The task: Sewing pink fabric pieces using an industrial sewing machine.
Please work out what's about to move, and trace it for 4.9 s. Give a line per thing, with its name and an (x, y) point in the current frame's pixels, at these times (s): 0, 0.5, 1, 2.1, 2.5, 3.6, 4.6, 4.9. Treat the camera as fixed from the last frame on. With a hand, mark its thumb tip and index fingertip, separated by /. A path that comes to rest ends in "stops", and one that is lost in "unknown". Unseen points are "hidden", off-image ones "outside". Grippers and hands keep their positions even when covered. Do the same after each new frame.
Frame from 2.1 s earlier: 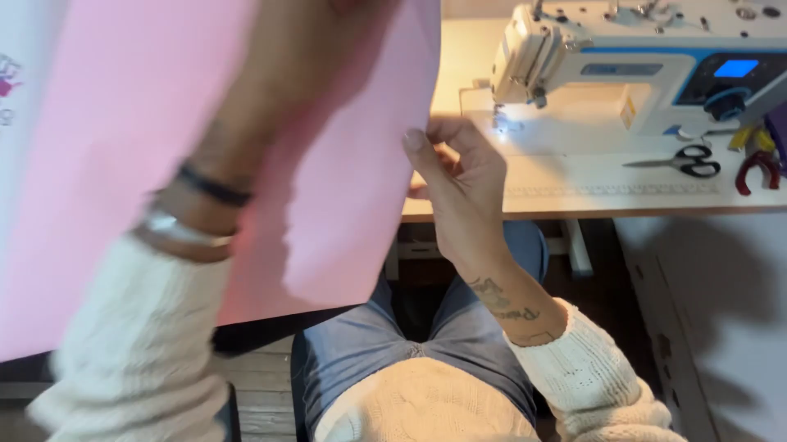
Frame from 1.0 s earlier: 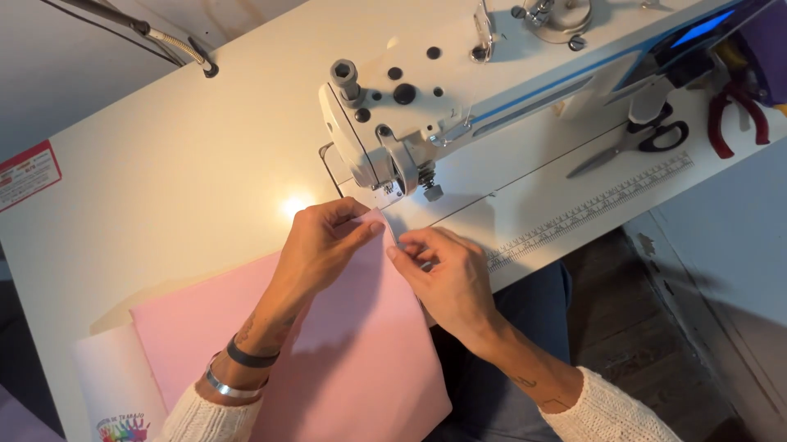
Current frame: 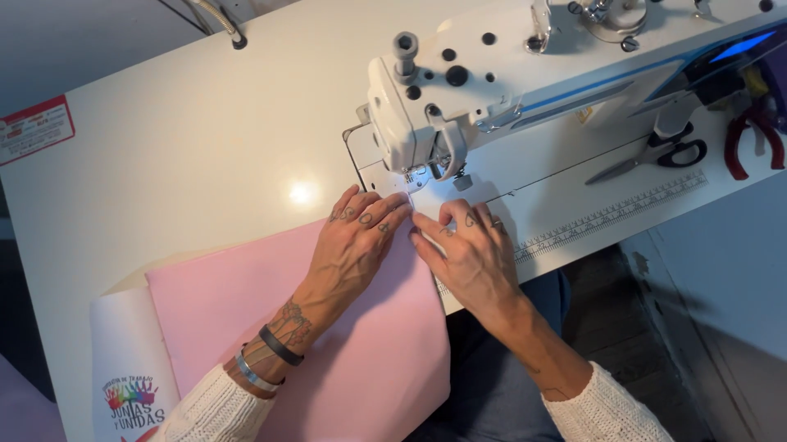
pink fabric with white printed panel: (293, 331) (280, 335) (277, 341) (272, 344) (277, 349) (294, 358) (304, 359) (301, 360)
left hand: (395, 222)/(412, 205) (391, 214)/(402, 201) (393, 209)/(398, 205) (389, 205)/(396, 202) (383, 207)/(391, 203) (389, 201)/(394, 198) (394, 199)/(397, 194) (396, 206)/(399, 200)
right hand: (414, 232)/(417, 216) (414, 238)/(408, 214) (414, 233)/(410, 212) (409, 234)/(402, 211) (414, 235)/(406, 214) (652, 166)/(680, 138) (660, 164)/(652, 147) (664, 169)/(656, 146)

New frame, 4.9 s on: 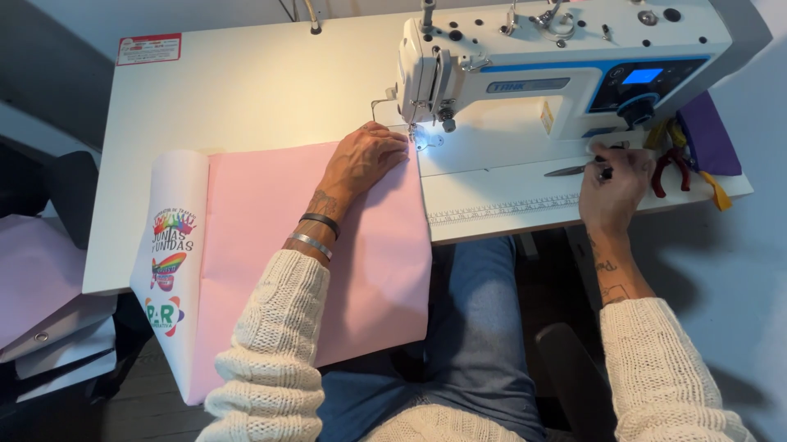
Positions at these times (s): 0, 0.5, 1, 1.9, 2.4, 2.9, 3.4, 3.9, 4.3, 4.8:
pink fabric with white printed panel: (299, 258) (301, 265) (306, 253) (312, 247) (310, 246) (309, 242) (309, 236) (311, 239) (312, 236) (316, 231)
left hand: (403, 155)/(406, 152) (403, 153)/(404, 150) (408, 218)/(412, 190) (319, 255)/(343, 226) (392, 221)/(413, 186) (402, 195)/(421, 179) (402, 195)/(423, 178) (394, 202)/(423, 193) (401, 201)/(423, 192) (421, 194)/(425, 193)
right hand: (599, 168)/(592, 147) (598, 165)/(605, 139) (476, 228)/(482, 220) (429, 183)/(425, 195) (421, 185)/(422, 195) (424, 197)/(421, 205) (428, 208)/(422, 214) (427, 213)/(423, 219) (427, 211)/(424, 220) (426, 220)/(424, 228)

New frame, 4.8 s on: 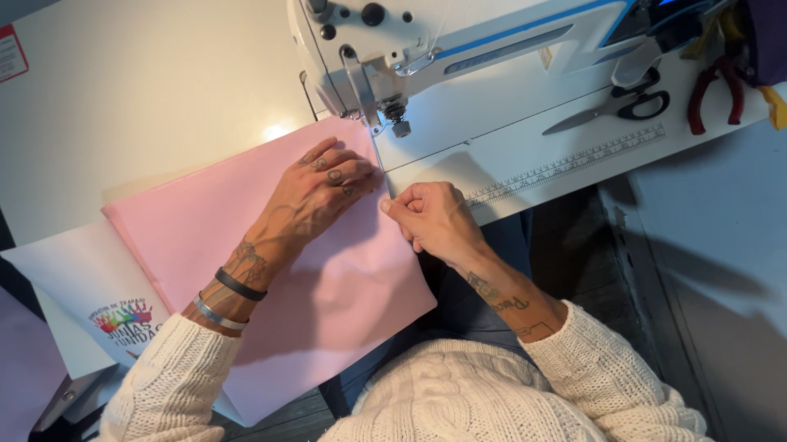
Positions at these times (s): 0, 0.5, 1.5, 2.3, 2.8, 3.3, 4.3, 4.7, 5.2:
left hand: (375, 188)/(381, 182) (374, 184)/(374, 184) (363, 189)/(377, 178) (371, 185)/(382, 176) (366, 195)/(377, 184) (364, 194)/(377, 185) (364, 179)/(376, 167) (362, 173)/(375, 163) (357, 165)/(371, 157)
right hand: (391, 209)/(392, 215) (395, 210)/(392, 221) (410, 199)/(376, 193) (415, 199)/(388, 191) (410, 202)/(385, 192) (409, 200)/(386, 192) (405, 195)/(384, 187) (401, 191)/(383, 181) (404, 189)/(379, 176)

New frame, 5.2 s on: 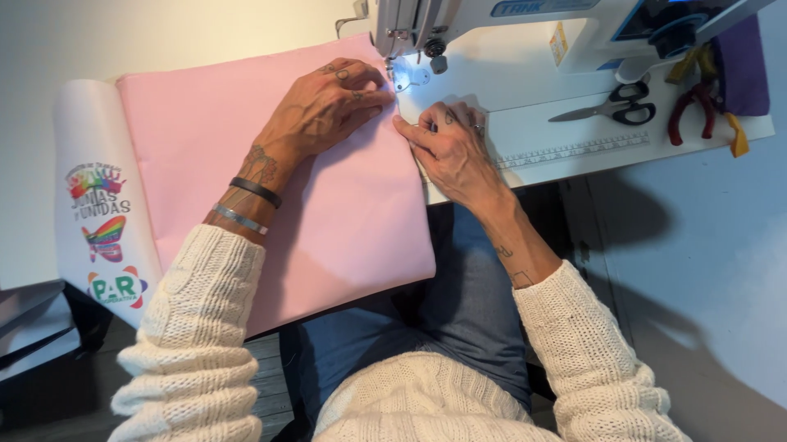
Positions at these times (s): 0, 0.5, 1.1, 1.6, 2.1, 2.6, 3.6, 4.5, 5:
pink fabric with white printed panel: (264, 184) (260, 180) (261, 169) (258, 188) (268, 155) (244, 168) (237, 177) (244, 183) (259, 160)
left hand: (376, 106)/(391, 100) (375, 101)/(387, 95) (384, 194)/(395, 147) (272, 310)/(288, 271) (362, 185)/(350, 167) (383, 156)/(365, 175) (386, 164)/(374, 173) (273, 198)/(270, 146) (372, 154)/(392, 119)
right hand: (414, 143)/(393, 124) (411, 142)/(392, 128) (439, 122)/(438, 92) (413, 236)/(422, 237) (393, 243)/(410, 265) (423, 167)/(416, 185) (387, 121)/(386, 132) (392, 134)/(393, 146) (397, 146)/(407, 129)

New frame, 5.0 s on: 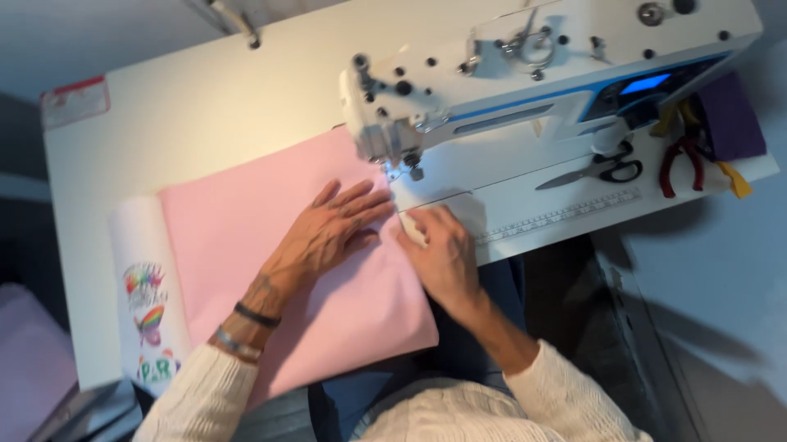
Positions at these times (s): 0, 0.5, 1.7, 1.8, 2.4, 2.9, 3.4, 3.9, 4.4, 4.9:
pink fabric with white printed panel: (280, 264) (282, 271) (279, 264) (280, 253) (285, 279) (283, 280) (282, 281) (280, 282) (284, 280) (282, 271)
left hand: (379, 240)/(394, 204) (383, 242)/(392, 214) (381, 246)/(403, 224) (379, 245)/(404, 223) (342, 271)/(353, 230) (383, 238)/(393, 207) (373, 236)/(390, 208) (375, 240)/(386, 213) (377, 233)/(388, 209) (372, 223)/(384, 201)
right hand: (401, 232)/(407, 215) (395, 246)/(408, 236) (397, 265)/(405, 243) (404, 271)/(407, 246) (422, 223)/(393, 208) (420, 221)/(396, 216) (422, 228)/(395, 224) (426, 231)/(399, 230) (426, 220)/(396, 223) (428, 213)/(392, 216)

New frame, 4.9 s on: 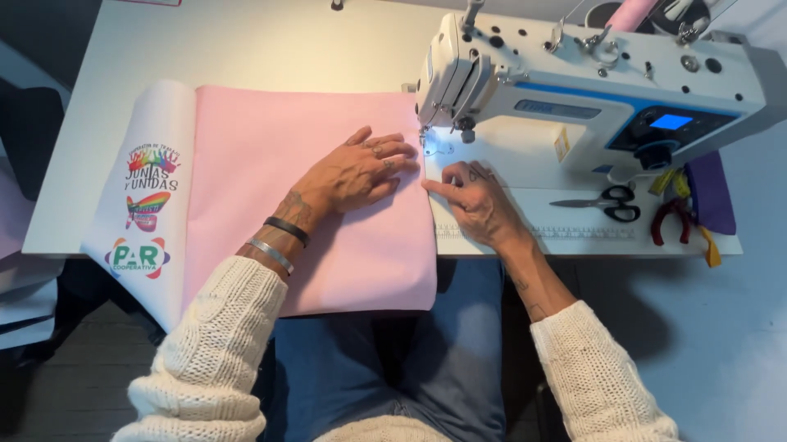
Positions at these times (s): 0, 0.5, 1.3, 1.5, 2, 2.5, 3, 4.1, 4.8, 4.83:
pink fabric with white printed panel: (293, 200) (291, 198) (297, 190) (293, 197) (308, 199) (300, 180) (312, 156) (302, 169) (307, 165) (308, 164)
left hand: (394, 185)/(412, 170) (389, 181)/(408, 166) (385, 173)/(410, 158) (366, 180)/(394, 155) (208, 205)/(191, 189) (400, 263)/(412, 244) (372, 259)/(383, 238) (378, 267)/(381, 249) (397, 278)/(404, 260) (396, 275)/(403, 258)
right hand: (449, 190)/(417, 182) (443, 192)/(417, 178) (436, 199)/(410, 179) (439, 198)/(414, 181) (434, 207)/(417, 188) (440, 206)/(424, 183) (438, 206)/(431, 209) (413, 204)/(414, 211) (419, 207)/(413, 214) (419, 208)/(413, 215)

